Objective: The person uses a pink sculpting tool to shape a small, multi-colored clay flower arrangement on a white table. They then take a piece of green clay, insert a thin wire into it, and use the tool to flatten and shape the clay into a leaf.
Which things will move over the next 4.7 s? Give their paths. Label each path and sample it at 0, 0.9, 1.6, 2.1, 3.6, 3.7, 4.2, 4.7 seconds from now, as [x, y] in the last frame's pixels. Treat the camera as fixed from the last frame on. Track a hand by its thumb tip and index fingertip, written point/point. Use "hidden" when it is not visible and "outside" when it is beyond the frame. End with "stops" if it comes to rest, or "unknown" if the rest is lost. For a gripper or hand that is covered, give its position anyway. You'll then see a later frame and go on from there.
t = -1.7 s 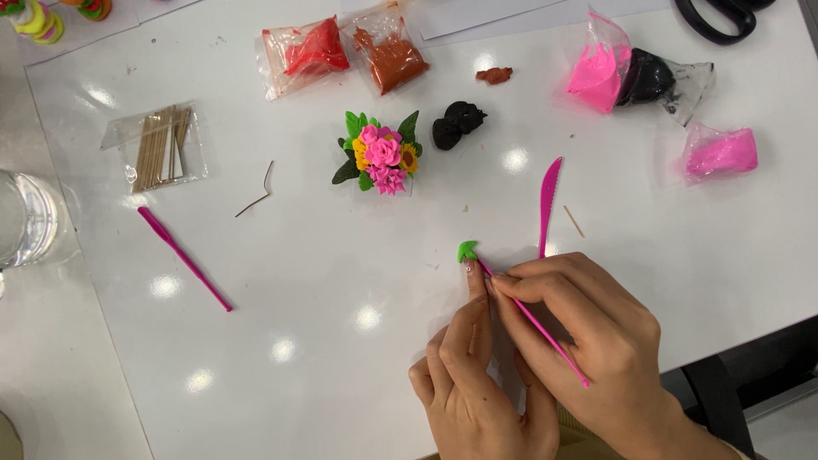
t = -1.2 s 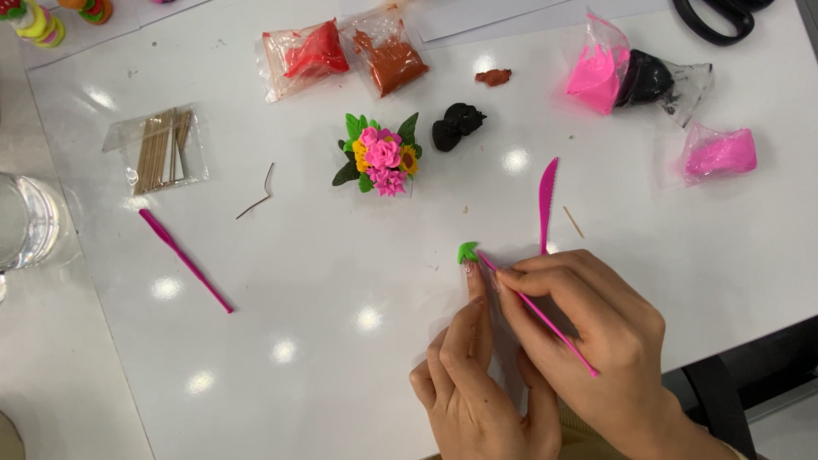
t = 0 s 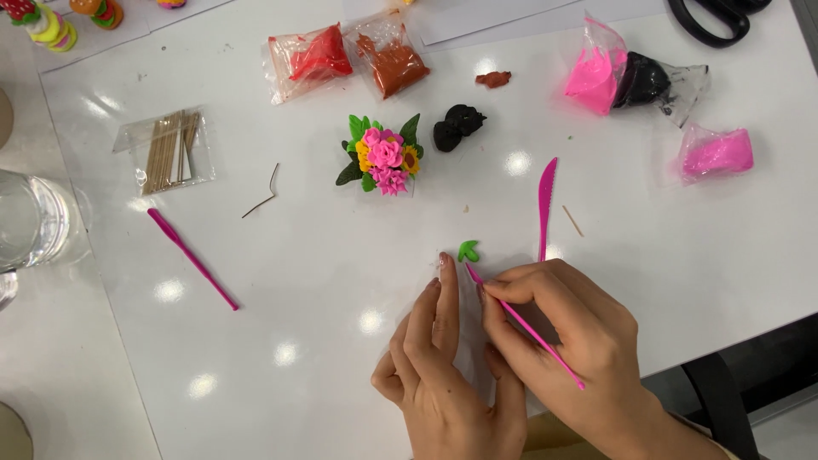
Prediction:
pink sculpting tool with angled tip: [525, 325] [522, 321] [523, 319] [516, 329] [544, 272] [543, 280] [546, 286] [553, 282]
right hand: [496, 282]/[505, 300] [489, 276]/[497, 293] [496, 275]/[502, 294] [485, 283]/[497, 300] [499, 249]/[501, 252] [499, 256]/[496, 255] [503, 257]/[505, 264] [512, 254]/[516, 259]

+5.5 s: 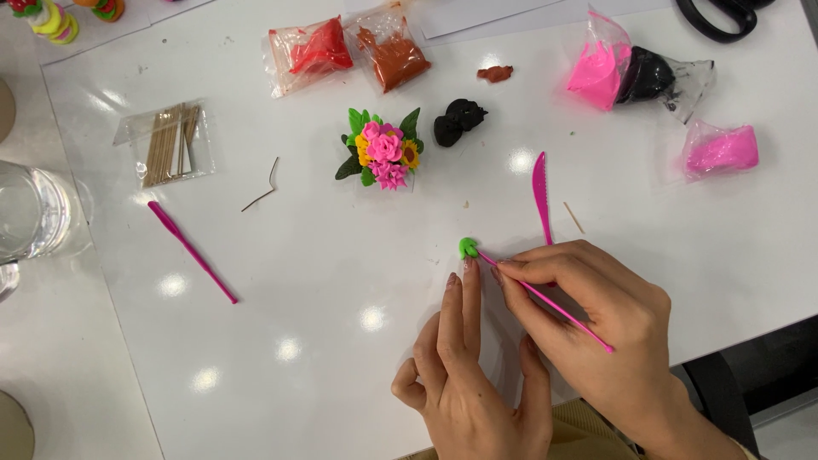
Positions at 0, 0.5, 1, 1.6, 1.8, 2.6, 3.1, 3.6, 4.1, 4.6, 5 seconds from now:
pink sculpting tool with angled tip: [546, 299] [545, 309] [546, 313] [550, 302] [544, 301] [536, 312] [606, 220] [522, 186] [511, 184] stops
left hand: [517, 344]/[460, 284] [510, 343]/[463, 277] [510, 340]/[463, 278] [519, 343]/[452, 280] [515, 343]/[446, 278] [506, 333]/[450, 278] [494, 332]/[448, 287] [483, 313]/[425, 263] [482, 310]/[419, 259] stops
right hand: [504, 268]/[513, 274] [507, 269]/[512, 279] [508, 275]/[515, 284] [513, 267]/[520, 279] [504, 267]/[514, 277] [501, 270]/[507, 282] [561, 241]/[551, 218] [500, 214]/[494, 204] [491, 210]/[485, 204] stops

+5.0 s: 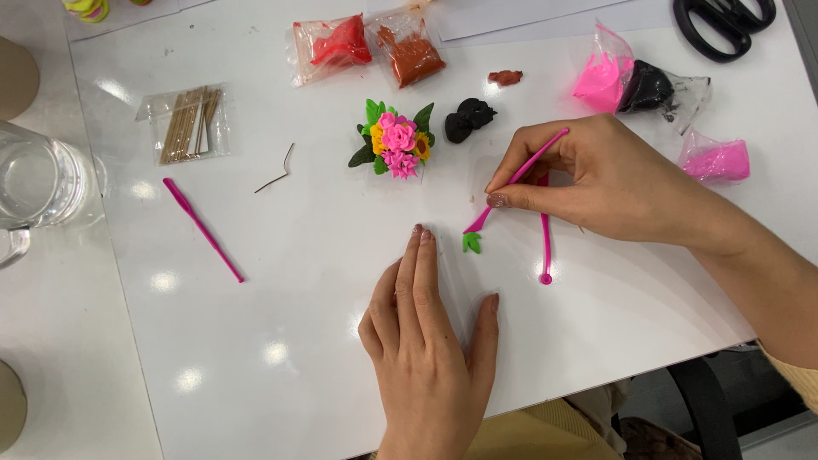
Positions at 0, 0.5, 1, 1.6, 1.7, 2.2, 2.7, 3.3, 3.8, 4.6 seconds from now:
small green clay leaf: [472, 241] [472, 241] [472, 241] [472, 241] [472, 241] [472, 241] [472, 241] [472, 241] [472, 241] [478, 258]
pink sculpting tool with angled tip: [516, 176] [520, 175] [520, 175] [514, 177] [513, 178] [513, 180] [513, 178] [521, 183] [529, 184] [607, 111]
left hand: [486, 295]/[429, 241] [485, 296]/[428, 242] [486, 295]/[429, 241] [485, 294]/[429, 241] [485, 296]/[428, 242] [487, 297]/[429, 243] [486, 296]/[430, 244] [494, 277]/[469, 236] [497, 269]/[473, 235] [468, 263]/[489, 240]
right hand: [496, 200]/[492, 196] [502, 196]/[496, 197] [499, 196]/[498, 199] [489, 202]/[489, 201] [490, 204]/[490, 203] [493, 206]/[488, 203] [492, 201]/[489, 199] [499, 212]/[493, 213] [508, 212]/[502, 212] [579, 134]/[574, 131]

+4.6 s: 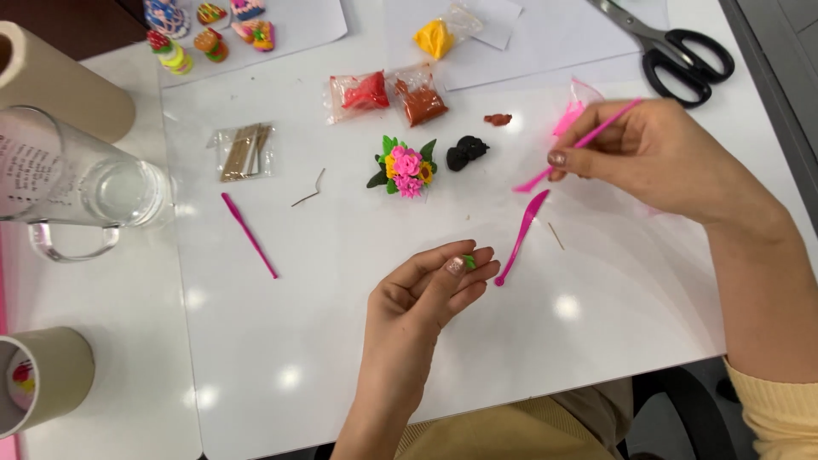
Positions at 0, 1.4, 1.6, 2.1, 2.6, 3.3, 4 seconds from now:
small green clay leaf: [469, 262] [511, 222] [503, 218] [506, 210] [503, 214] [519, 223] [525, 235]
pink sculpting tool with angled tip: [578, 146] [543, 185] stops
left hand: [458, 262]/[478, 247] [500, 225]/[494, 198] [490, 216]/[484, 197] [473, 219]/[483, 178] [494, 227]/[480, 185] [412, 248]/[465, 184] [491, 243]/[455, 164]
right hand: [556, 163]/[552, 161] [524, 234]/[529, 219] [532, 231]/[531, 220] [496, 232]/[539, 188] [506, 220]/[533, 198] [516, 234]/[520, 195] [517, 255]/[543, 207]

